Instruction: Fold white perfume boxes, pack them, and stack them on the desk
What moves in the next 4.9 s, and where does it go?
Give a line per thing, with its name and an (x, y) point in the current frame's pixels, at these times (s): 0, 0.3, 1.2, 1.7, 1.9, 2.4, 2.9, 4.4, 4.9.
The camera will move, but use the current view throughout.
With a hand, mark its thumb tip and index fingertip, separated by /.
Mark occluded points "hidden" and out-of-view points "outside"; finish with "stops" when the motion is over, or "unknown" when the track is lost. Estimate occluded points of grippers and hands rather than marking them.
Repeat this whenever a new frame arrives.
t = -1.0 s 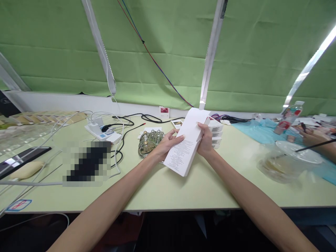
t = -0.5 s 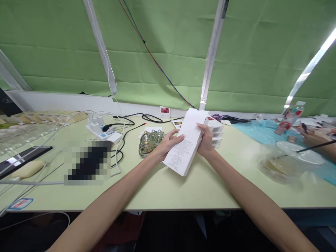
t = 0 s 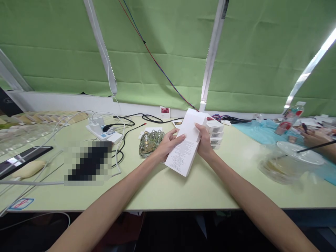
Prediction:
left hand: (187, 136)/(184, 135) (188, 136)/(182, 132) (191, 141)/(186, 135) (193, 145)/(185, 136) (193, 146)/(184, 136) (193, 146)/(184, 136) (192, 145)/(183, 135) (188, 138)/(180, 134) (189, 139)/(181, 133)
right hand: (196, 123)/(193, 123) (200, 121)/(200, 119) (197, 128)/(200, 120) (199, 127)/(199, 127) (199, 127)/(198, 128) (200, 126)/(199, 135) (197, 127)/(196, 136) (191, 132)/(189, 138) (188, 132)/(187, 134)

